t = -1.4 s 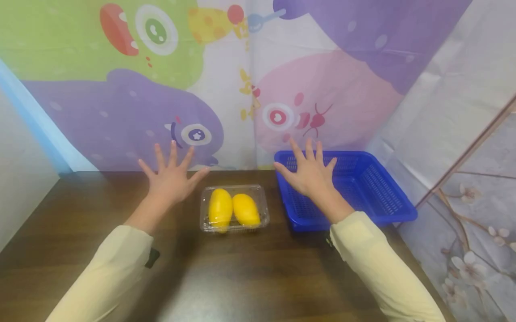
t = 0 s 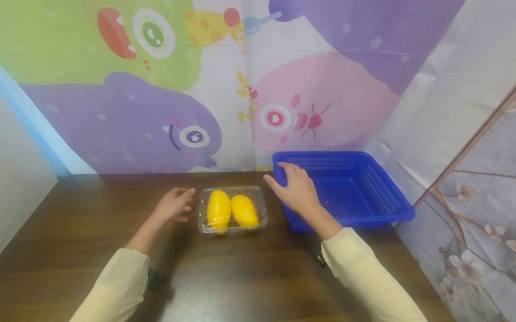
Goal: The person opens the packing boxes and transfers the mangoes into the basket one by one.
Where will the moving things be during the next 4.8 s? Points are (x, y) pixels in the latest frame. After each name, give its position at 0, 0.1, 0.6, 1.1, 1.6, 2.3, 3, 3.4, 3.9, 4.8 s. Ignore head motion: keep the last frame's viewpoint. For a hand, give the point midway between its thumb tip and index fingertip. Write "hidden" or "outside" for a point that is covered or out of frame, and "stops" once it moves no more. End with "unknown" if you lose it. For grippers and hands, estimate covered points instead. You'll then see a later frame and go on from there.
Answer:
left hand: (192, 188) (194, 191) (199, 200) (201, 203) stops
right hand: (270, 169) (267, 171) (253, 181) (244, 189) (231, 201) (214, 217) (210, 219) (210, 220) stops

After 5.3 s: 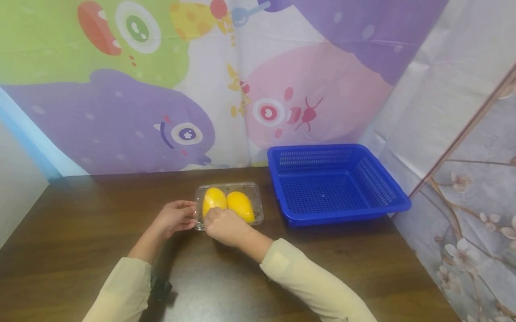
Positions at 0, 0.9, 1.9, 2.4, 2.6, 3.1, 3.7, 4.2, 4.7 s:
clear plastic clamshell box: (229, 206) (227, 206) (224, 205) (224, 205) (224, 205) (222, 205) (222, 202) (222, 198) (223, 194)
left hand: (197, 204) (196, 204) (194, 203) (194, 203) (193, 202) (191, 201) (190, 180) (191, 177) (192, 176)
right hand: (209, 217) (234, 211) (242, 211) (246, 212) (244, 211) (242, 201) (245, 175) (250, 166) (249, 169)

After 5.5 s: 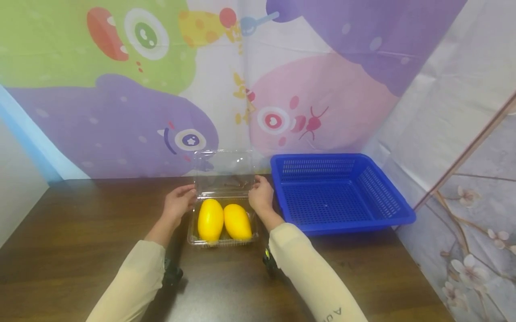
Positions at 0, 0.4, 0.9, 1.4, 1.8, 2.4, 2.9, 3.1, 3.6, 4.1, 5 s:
clear plastic clamshell box: (224, 201) (224, 202) (223, 204) (224, 207) (224, 208) (224, 211) stops
left hand: (195, 187) (195, 188) (195, 189) (195, 191) (195, 192) (196, 194) (195, 195) (195, 198) (192, 204) (195, 206) (195, 209)
right hand: (253, 181) (254, 182) (252, 184) (253, 185) (253, 186) (252, 187) (252, 188) (253, 188) (250, 188) (247, 194) (241, 202)

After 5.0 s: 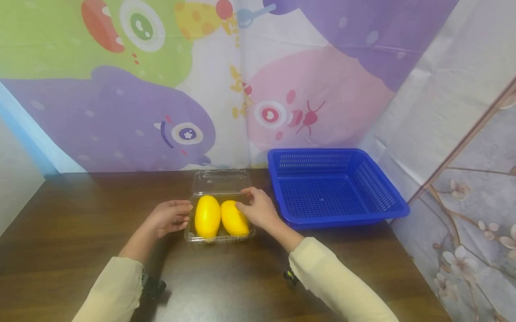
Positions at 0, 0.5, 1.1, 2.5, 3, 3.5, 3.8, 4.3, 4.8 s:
yellow mango: (235, 218) (235, 218) (235, 219) (232, 218) (232, 211) (233, 207) (233, 206) (233, 200) (235, 196)
right hand: (238, 197) (232, 201) (227, 206) (228, 211) (229, 206) (229, 200) (229, 198) (229, 194) (231, 190)

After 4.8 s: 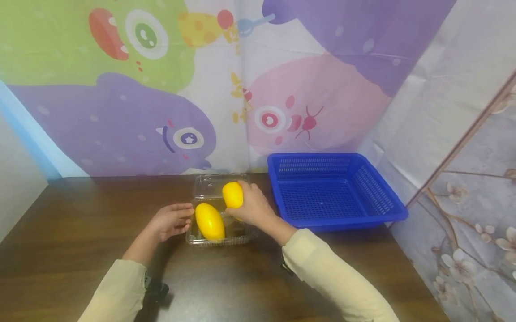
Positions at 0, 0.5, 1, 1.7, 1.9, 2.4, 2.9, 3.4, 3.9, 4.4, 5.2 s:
yellow mango: (235, 199) (241, 193) (249, 186) (257, 183) (258, 182) (265, 179) (269, 177) (275, 176) (282, 175) (288, 176) (297, 178)
right hand: (232, 194) (237, 187) (245, 182) (252, 179) (253, 178) (261, 173) (264, 172) (270, 171) (277, 170) (283, 171) (292, 173)

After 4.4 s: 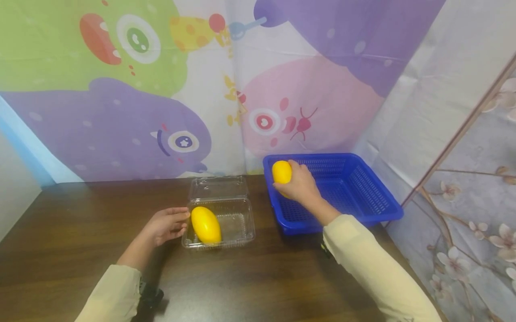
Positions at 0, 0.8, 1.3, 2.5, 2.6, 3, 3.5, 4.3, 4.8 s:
yellow mango: (284, 177) (293, 179) (297, 180) (304, 186) (304, 187) (304, 188) (305, 190) stops
right hand: (278, 172) (287, 174) (292, 175) (299, 181) (298, 181) (299, 183) (299, 185) stops

